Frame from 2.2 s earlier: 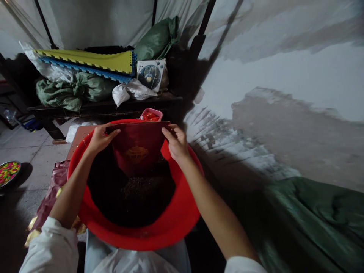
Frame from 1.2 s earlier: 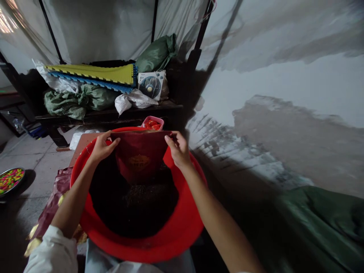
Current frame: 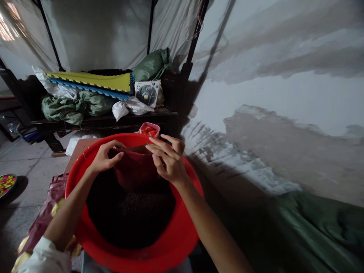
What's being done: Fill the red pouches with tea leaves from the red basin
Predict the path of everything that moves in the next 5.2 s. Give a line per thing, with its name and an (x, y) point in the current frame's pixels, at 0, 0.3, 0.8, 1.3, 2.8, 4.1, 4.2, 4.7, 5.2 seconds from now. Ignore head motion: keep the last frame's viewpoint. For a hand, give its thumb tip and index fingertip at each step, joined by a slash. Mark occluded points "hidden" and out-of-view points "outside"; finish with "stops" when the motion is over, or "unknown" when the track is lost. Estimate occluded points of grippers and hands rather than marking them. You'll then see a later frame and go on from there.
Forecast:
left hand: (124, 153)/(125, 149) (124, 153)/(125, 150) (124, 153)/(125, 150) (124, 154)/(123, 150) (119, 151)/(119, 151) (112, 145)/(113, 145) (115, 147)/(115, 145) (120, 150)/(121, 149) (126, 153)/(127, 152)
right hand: (153, 155)/(144, 146) (153, 156)/(144, 145) (155, 158)/(149, 143) (154, 155)/(151, 142) (155, 152)/(156, 150) (157, 148)/(158, 149) (157, 149)/(156, 148) (155, 150)/(150, 152) (148, 154)/(143, 154)

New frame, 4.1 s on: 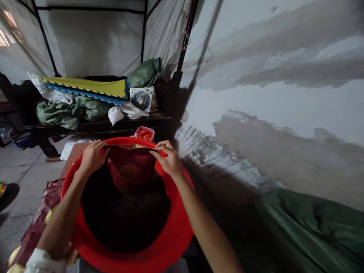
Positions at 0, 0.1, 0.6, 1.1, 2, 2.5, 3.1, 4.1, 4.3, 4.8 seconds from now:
dark red tea pouch with gold label: (131, 168) (132, 169) (132, 172) (132, 174) (132, 177) (132, 179) (132, 176) (131, 169) stops
left hand: (109, 149)/(109, 148) (112, 150)/(111, 149) (116, 153)/(118, 153) (122, 156)/(123, 155) (128, 161)/(129, 160) (130, 161)/(130, 160) (125, 157)/(126, 156) (113, 150)/(112, 150) (112, 150)/(111, 150) (108, 149)/(108, 149)
right hand: (152, 151)/(152, 152) (152, 152)/(151, 151) (149, 153)/(146, 155) (143, 157)/(138, 157) (139, 160)/(134, 159) (138, 161)/(134, 161) (143, 156)/(140, 158) (150, 151)/(151, 153) stops

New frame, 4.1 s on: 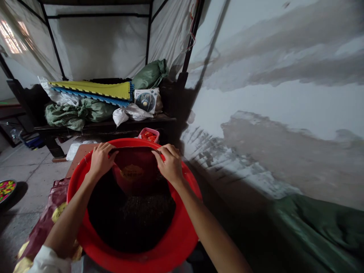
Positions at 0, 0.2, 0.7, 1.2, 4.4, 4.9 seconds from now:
right hand: (154, 151)/(156, 154) (154, 151)/(158, 156) (156, 150)/(158, 153) (156, 150)/(158, 153) (133, 222)/(128, 218) (134, 221)/(128, 218)

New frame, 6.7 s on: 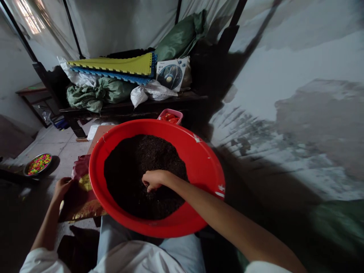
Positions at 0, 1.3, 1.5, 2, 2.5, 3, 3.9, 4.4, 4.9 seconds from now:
dark red tea pouch with gold label: (81, 193) (97, 98) (163, 117) (161, 139) (156, 137) (162, 125) (172, 151) (181, 138) (167, 120)
left hand: (74, 179)/(72, 180) (81, 112)/(76, 108) (135, 132)/(137, 133) (163, 164)/(157, 147) (152, 147)/(150, 145) (146, 145)/(148, 136) (167, 169)/(177, 163) (159, 164)/(178, 151) (144, 142)/(151, 126)
right hand: (150, 193)/(149, 189) (148, 188)/(152, 188) (149, 164)/(152, 168) unknown

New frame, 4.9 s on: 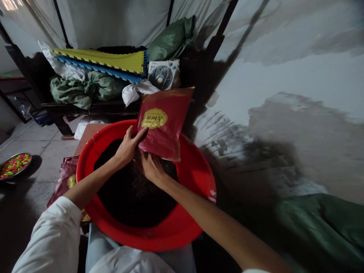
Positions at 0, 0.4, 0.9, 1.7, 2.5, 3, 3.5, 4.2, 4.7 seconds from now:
dark red tea pouch with gold label: (162, 124) (146, 131) (145, 132) (143, 127) (157, 147) (153, 156) (157, 159) (142, 139) (135, 141)
left hand: (137, 145)/(145, 129) (125, 142)/(126, 129) (124, 140)/(126, 125) (117, 128)/(122, 121) (129, 144)/(139, 131) (136, 168)/(141, 153) (143, 175)/(151, 164) (132, 144)/(143, 129) (122, 140)/(132, 126)
right hand: (137, 159)/(137, 146) (124, 176)/(119, 169) (126, 182)/(129, 167) (123, 204)/(123, 181) (124, 210)/(116, 195) (127, 210)/(116, 198) (130, 213)/(119, 200) (132, 209)/(121, 197) (133, 208)/(124, 197)

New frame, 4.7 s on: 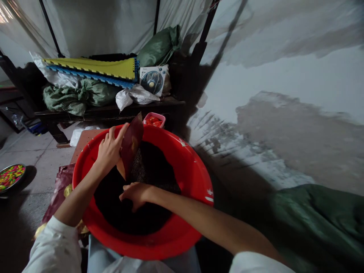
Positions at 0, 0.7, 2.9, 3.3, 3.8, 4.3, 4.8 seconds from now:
dark red tea pouch with gold label: (131, 146) (133, 151) (136, 135) (135, 142) (133, 157) stops
left hand: (117, 146)/(126, 131) (127, 154)/(127, 154) unknown
right hand: (133, 215)/(124, 204) (129, 207)/(119, 197) (177, 135)/(175, 127) (133, 182)/(140, 172) (122, 214)/(123, 199) (133, 193)/(130, 187) (137, 152)/(132, 151)

